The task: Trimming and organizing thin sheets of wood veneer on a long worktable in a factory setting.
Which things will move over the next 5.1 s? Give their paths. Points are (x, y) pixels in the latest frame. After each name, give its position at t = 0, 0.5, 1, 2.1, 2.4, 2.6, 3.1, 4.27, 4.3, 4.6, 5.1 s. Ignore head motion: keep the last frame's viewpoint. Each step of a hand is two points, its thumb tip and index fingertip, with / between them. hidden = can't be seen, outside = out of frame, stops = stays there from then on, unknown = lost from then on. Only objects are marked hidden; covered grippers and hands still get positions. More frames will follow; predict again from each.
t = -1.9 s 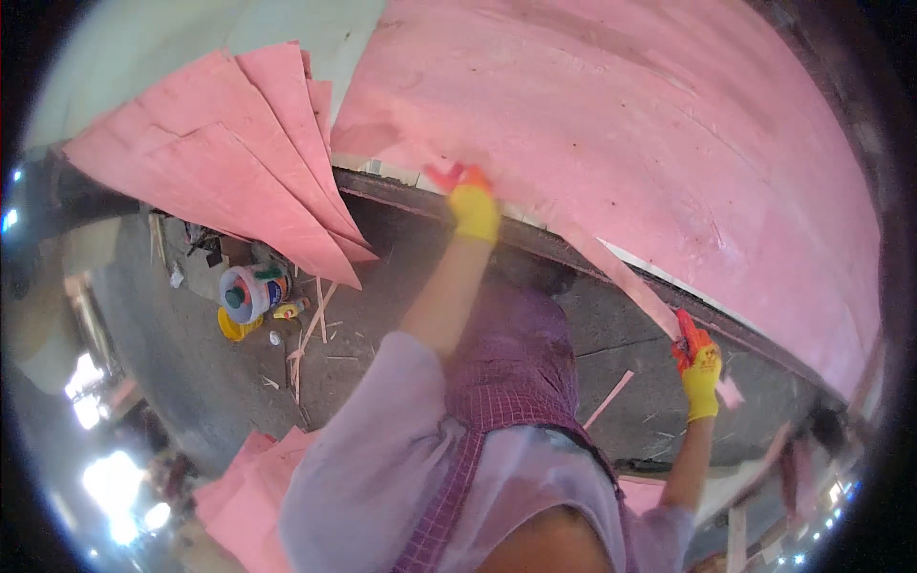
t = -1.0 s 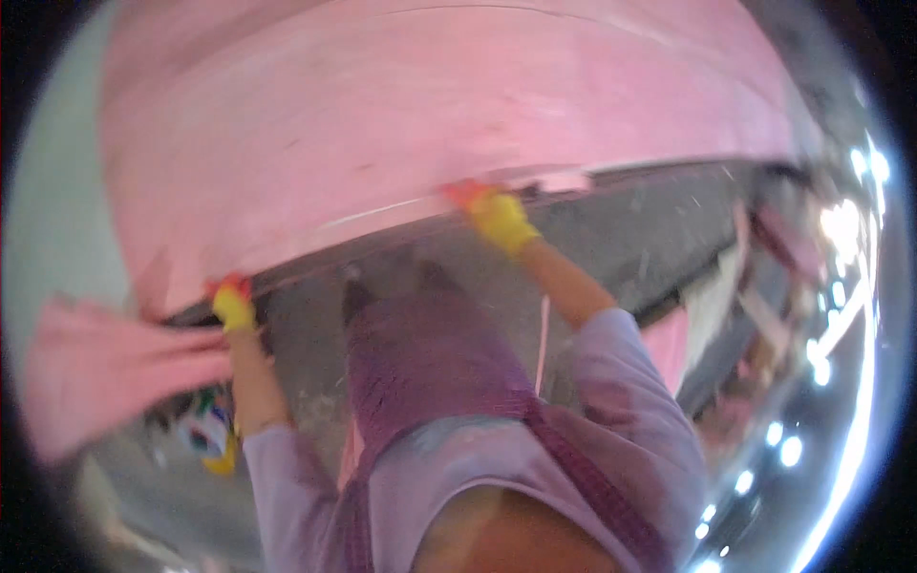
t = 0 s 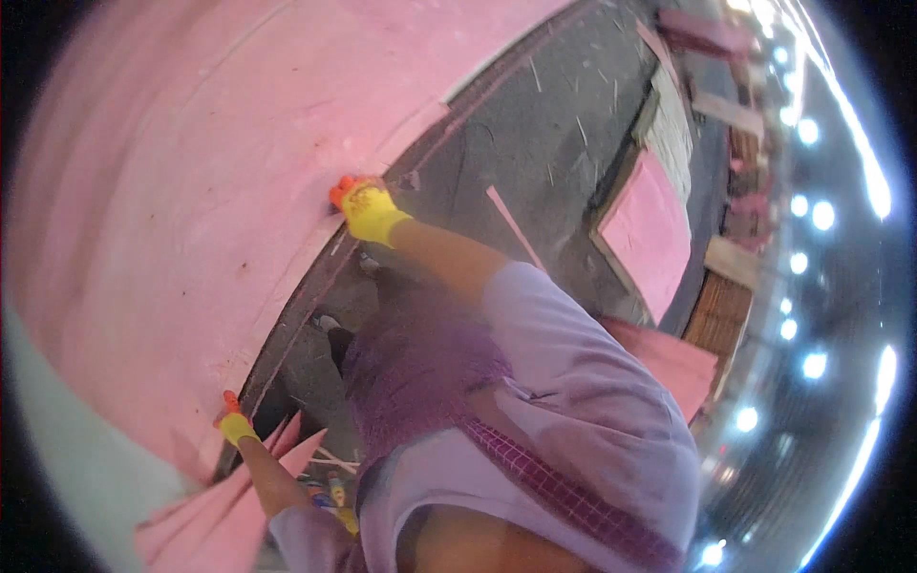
narrow pink veneer strip: (308, 258) (344, 221) hidden hidden hidden hidden hidden hidden hidden hidden hidden
dark metal utility knife: (384, 185) (391, 191) hidden (494, 568) (495, 567) (494, 564) hidden hidden hidden hidden hidden
large pink veneer sheet with knots: (590, 460) (590, 460) (590, 460) (568, 535) (574, 542) (571, 527) (583, 511) (597, 459) (596, 458) (596, 453) (613, 458)
left hand: (228, 392)/(221, 405) (269, 342)/(259, 310) (237, 297)/(236, 275) (533, 469)/(543, 463) (507, 546)/(531, 533) (504, 545)/(532, 534) (523, 523)/(522, 521) (549, 480)/(550, 478) (548, 479)/(550, 477) (550, 481)/(547, 479) (583, 481)/(586, 480)
right hand: (355, 211)/(344, 199) (385, 157)/(377, 147) (502, 378)/(506, 368) (498, 568)/(494, 563) (499, 565)/(494, 560) (502, 561)/(496, 557) (496, 535)/(503, 535) (543, 469)/(543, 460) (541, 466)/(542, 458) (542, 465)/(540, 454) (542, 458)/(542, 445)

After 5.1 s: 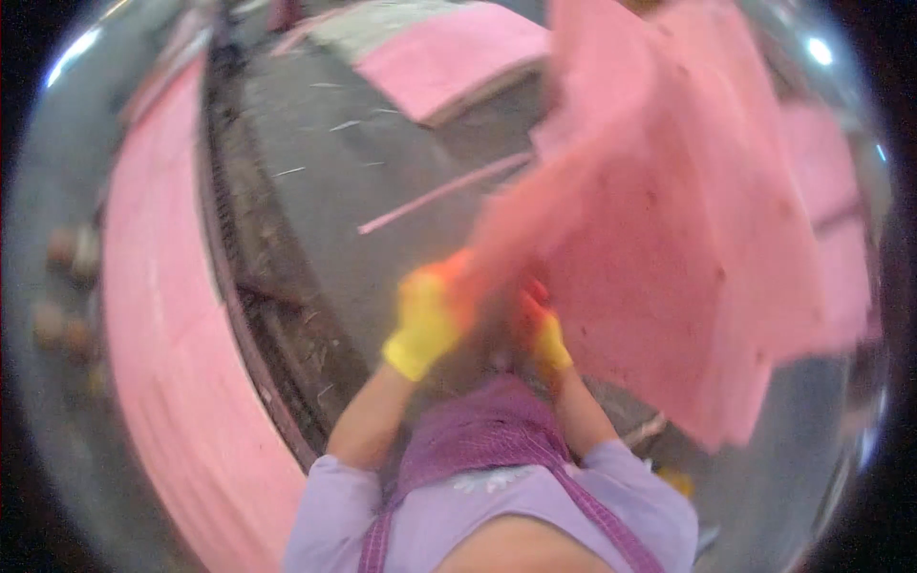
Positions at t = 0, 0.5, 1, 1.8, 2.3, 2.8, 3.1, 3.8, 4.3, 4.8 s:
dark metal utility knife: hidden (524, 293) (512, 285) (519, 281) (393, 306) (284, 326) (310, 364) (338, 376) (330, 379) (309, 376)
large pink veneer sheet with knots: (566, 179) (513, 180) (476, 186) (508, 160) (389, 291) (260, 389) (248, 429) (252, 423) (257, 435) (254, 435)
left hand: (478, 282)/(475, 278) (471, 299)/(463, 279) (470, 300)/(457, 284) (417, 327)/(401, 300) (310, 468)/(308, 447) (303, 512)/(298, 507) (301, 507)/(297, 516) (314, 506)/(306, 511) (319, 500)/(311, 506) (320, 505)/(314, 512)
right hand: (532, 296)/(530, 284) (538, 253)/(523, 255) (515, 251)/(513, 250) (516, 256)/(502, 258) (363, 263)/(353, 265) (268, 303)/(260, 303) (271, 349)/(269, 352) (302, 368)/(304, 374) (317, 390)/(303, 398) (328, 389)/(315, 394)

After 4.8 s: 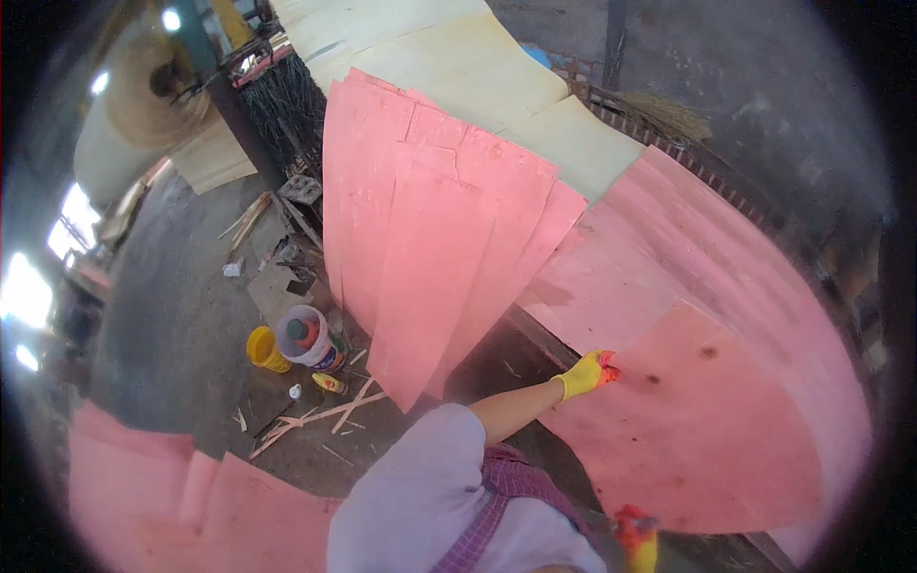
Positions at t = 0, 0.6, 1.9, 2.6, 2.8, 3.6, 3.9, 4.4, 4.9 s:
dark metal utility knife: (638, 524) (645, 531) (599, 545) (592, 551) (611, 539) (619, 511) (629, 511) (646, 510) (638, 520)
large pink veneer sheet with knots: (691, 427) (698, 434) (694, 429) (676, 442) (668, 445) (673, 460) (667, 458) (735, 510) (728, 495)
left hand: (614, 371)/(619, 359) (605, 359)/(611, 360) (593, 362)/(603, 350) (598, 330)/(603, 322) (588, 332)/(594, 323) (587, 339)/(593, 334) (584, 337)/(592, 334) (621, 416)/(636, 411) (656, 453)/(675, 455)
right hand: (617, 521)/(631, 505) (652, 522)/(663, 507) (619, 539)/(619, 533) (609, 548)/(610, 544) (627, 536)/(629, 530) (630, 500)/(636, 495) (648, 502)/(643, 491) (676, 514)/(670, 504) (660, 514)/(646, 518)

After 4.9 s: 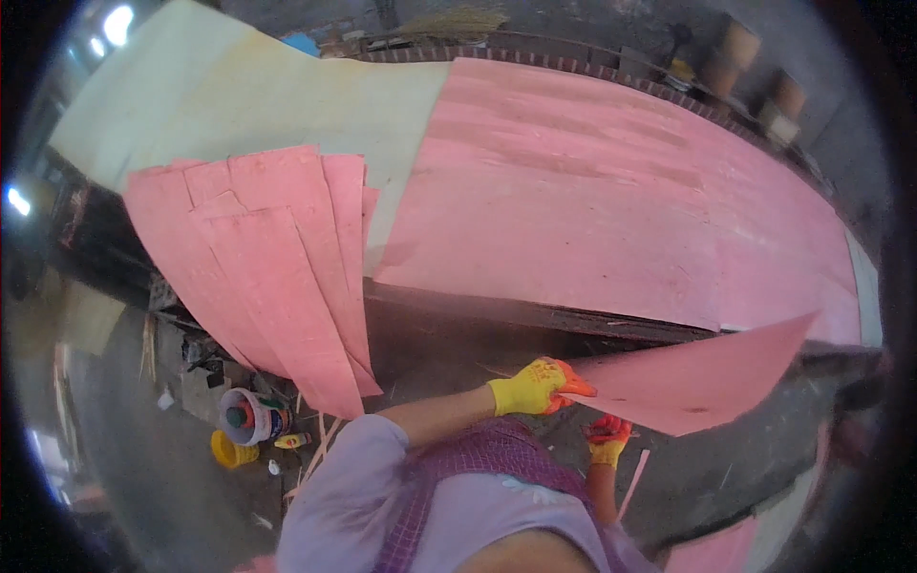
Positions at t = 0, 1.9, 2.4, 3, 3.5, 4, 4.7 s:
dark metal utility knife: (612, 433) (731, 186) (500, 178) (502, 241) (497, 138) (518, 168) (531, 195)
large pink veneer sheet with knots: (688, 380) (605, 122) (448, 89) (453, 145) (449, 128) (447, 121) (429, 125)
left hand: (567, 398)/(590, 390) (486, 48)/(498, 51) (322, 77)/(325, 69) (350, 190)/(344, 204) (344, 190)/(346, 193) (358, 173)/(363, 176) (365, 170)/(365, 170)
right hand: (631, 415)/(618, 427) (732, 170)/(726, 149) (489, 165)/(491, 168) (506, 224)/(505, 229) (484, 134)/(488, 143) (518, 159)/(518, 165) (537, 184)/(535, 187)

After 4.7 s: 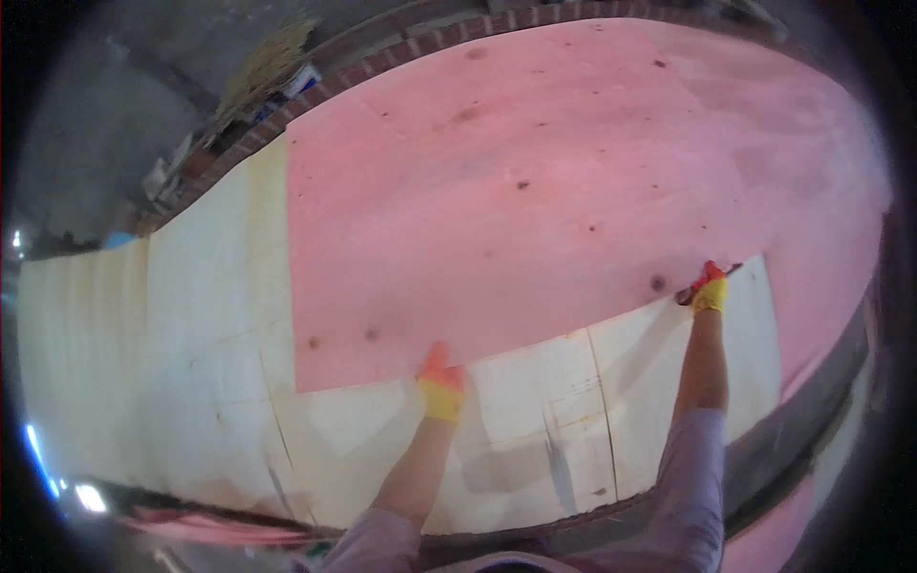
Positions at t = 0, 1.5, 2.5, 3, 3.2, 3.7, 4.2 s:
dark metal utility knife: (708, 284) hidden outside outside outside outside outside
left hand: (438, 351)/(434, 346) (372, 511)/(335, 489) (475, 530)/(488, 519) outside outside outside outside
right hand: (709, 262)/(710, 268) (456, 513)/(486, 492) outside outside outside outside outside

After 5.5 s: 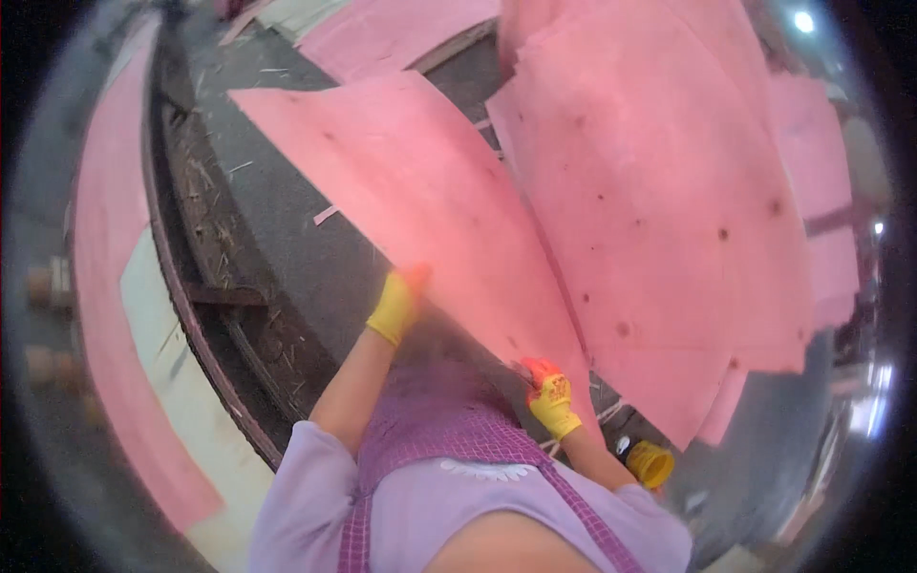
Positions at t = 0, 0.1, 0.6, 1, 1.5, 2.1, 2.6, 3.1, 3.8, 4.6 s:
dark metal utility knife: (529, 375) (520, 376) (426, 467) (220, 536) (234, 563) (238, 517) (219, 534) (251, 517) (256, 514) (255, 510)
large pink veneer sheet with knots: (437, 208) (389, 198) (172, 390) (131, 546) outside (264, 572) outside outside outside outside
left hand: (418, 269)/(424, 264) (425, 266)/(429, 257) (193, 434)/(198, 439) unknown
right hand: (534, 387)/(526, 364) (535, 388)/(527, 365) (424, 461)/(404, 452) (214, 526)/(188, 530) (239, 559)/(230, 569) (228, 524)/(233, 519) (219, 540)/(221, 536) (249, 523)/(251, 520) stops

